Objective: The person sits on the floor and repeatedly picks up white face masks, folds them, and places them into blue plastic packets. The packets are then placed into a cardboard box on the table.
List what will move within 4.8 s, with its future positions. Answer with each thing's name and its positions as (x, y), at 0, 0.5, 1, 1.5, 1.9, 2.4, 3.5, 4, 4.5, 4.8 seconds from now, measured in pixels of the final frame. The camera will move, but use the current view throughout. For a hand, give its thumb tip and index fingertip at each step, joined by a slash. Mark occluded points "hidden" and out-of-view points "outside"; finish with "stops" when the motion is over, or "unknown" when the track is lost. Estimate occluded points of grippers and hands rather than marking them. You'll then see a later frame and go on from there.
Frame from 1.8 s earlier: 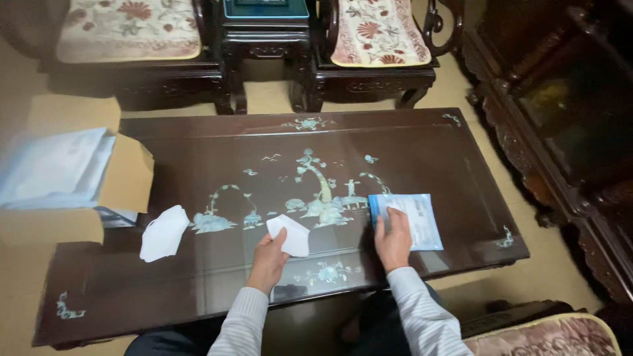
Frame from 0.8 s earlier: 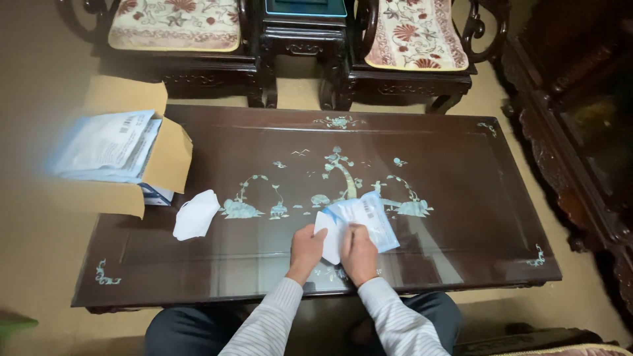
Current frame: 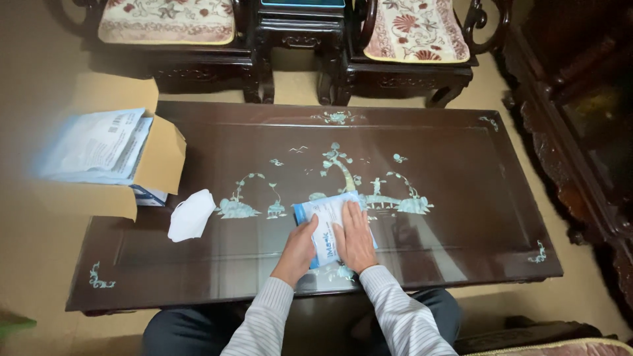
blue plastic mask packet: (334, 228) (333, 228) (333, 229) (343, 228) (423, 224) stops
left hand: (325, 208)/(324, 215) (325, 229)/(319, 229) (322, 225)/(318, 224) (295, 228)/(292, 222) (295, 228)/(297, 223) (199, 222)/(182, 215) (191, 229)/(171, 222) (189, 230)/(181, 227) (187, 231)/(168, 223) (187, 229)/(169, 225)
right hand: (335, 226)/(344, 204) (331, 229)/(337, 207) (329, 230)/(333, 208) (337, 230)/(346, 207) (415, 224)/(425, 207) (420, 224)/(428, 209) stops

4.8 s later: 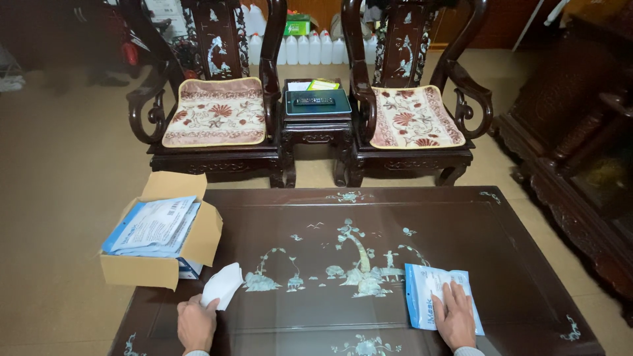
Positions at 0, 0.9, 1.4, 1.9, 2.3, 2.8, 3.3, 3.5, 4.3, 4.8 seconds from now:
blue plastic mask packet: (442, 299) (442, 299) (442, 299) (442, 299) (442, 299) (442, 299) (442, 299) (445, 296) (355, 295) (356, 299)
white face mask: (223, 285) (227, 279) (327, 292) (328, 282) (332, 301) (327, 296) (329, 297) (328, 298) (321, 296) hidden
left hand: (216, 301)/(201, 297) (220, 293)/(218, 288) (324, 294)/(324, 294) (326, 294)/(324, 295) (326, 302)/(327, 299) (325, 290)/(322, 290) (327, 289)/(324, 290) (326, 290)/(325, 291) (323, 290)/(319, 301) (340, 291)/(345, 290)
right hand: (434, 299)/(444, 285) (440, 292)/(457, 278) (339, 289)/(351, 303) (332, 293)/(336, 297) (343, 289)/(338, 292) (358, 285)/(361, 280) (412, 294)/(425, 287) (418, 294)/(423, 295) (332, 308)/(337, 306) (354, 297)/(359, 274)

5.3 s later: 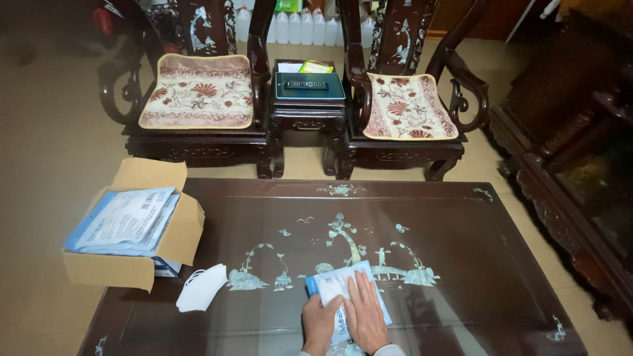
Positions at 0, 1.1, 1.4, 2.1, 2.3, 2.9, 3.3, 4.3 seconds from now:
blue plastic mask packet: (347, 300) (347, 302) (387, 295) (424, 296) stops
white face mask: (202, 288) (202, 288) (202, 288) (208, 283) (207, 284) (227, 273) (322, 290) (323, 303)
left hand: (338, 297)/(335, 303) (318, 294)/(312, 299) (307, 294)/(305, 294) (208, 294)/(194, 287) (199, 302)/(184, 289) (216, 287)/(213, 284) (311, 291)/(312, 291) (315, 314)/(318, 301)
right hand: (346, 301)/(349, 276) (335, 305)/(345, 277) (376, 296)/(387, 274) (414, 295)/(423, 286) (413, 296)/(424, 279) (408, 291)/(429, 270) (327, 297)/(325, 299) (338, 303)/(330, 295)

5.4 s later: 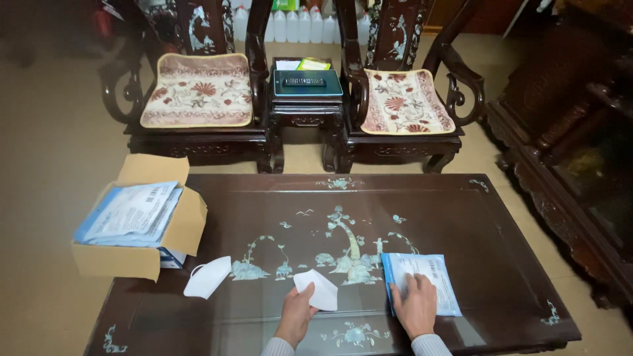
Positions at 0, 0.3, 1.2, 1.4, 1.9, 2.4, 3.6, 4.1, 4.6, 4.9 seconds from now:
blue plastic mask packet: (419, 284) (419, 284) (365, 282) (345, 284) (344, 286) (343, 288) (349, 291) (418, 281) stops
white face mask: (316, 290) (317, 290) (331, 291) (313, 283) hidden hidden hidden hidden hidden hidden
white face mask: (208, 277) (208, 277) (208, 277) (208, 277) (208, 277) (208, 277) (208, 277) (212, 277) (291, 277) (325, 275)
left hand: (312, 285)/(314, 282) (312, 285)/(315, 282) (327, 289)/(321, 296) (319, 286)/(324, 294) (332, 280)/(337, 280) (339, 286)/(338, 289) (299, 282)/(288, 278) (209, 291)/(188, 283) (282, 287)/(274, 292) (319, 288)/(316, 285)
right hand: (392, 285)/(408, 277) (392, 287)/(404, 285) (350, 295)/(352, 294) (329, 300)/(334, 293) (344, 291)/(350, 267) (344, 293)/(346, 268) (345, 297)/(350, 273) unknown

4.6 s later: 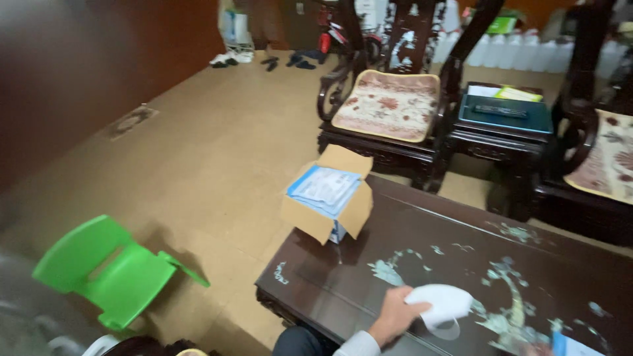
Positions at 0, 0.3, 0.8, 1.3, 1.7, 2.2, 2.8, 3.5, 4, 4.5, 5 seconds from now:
blue plastic mask packet: (577, 347) (577, 347) (577, 347) (577, 347) (577, 347) (577, 347) outside (539, 333) (553, 338) (531, 337) (423, 226)
white face mask: (440, 302) (476, 321) (471, 325) (480, 349) (465, 334) (467, 336) outside hidden hidden hidden hidden
left hand: (428, 305)/(418, 306) (467, 329)/(462, 326) (463, 335)/(460, 333) (464, 341)/(464, 338) (471, 324)/(466, 325) (469, 329)/(465, 328) (491, 351)/(485, 353) (491, 308)/(502, 334) (533, 339)/(493, 339) (488, 335)/(464, 314) (382, 228)/(380, 230)

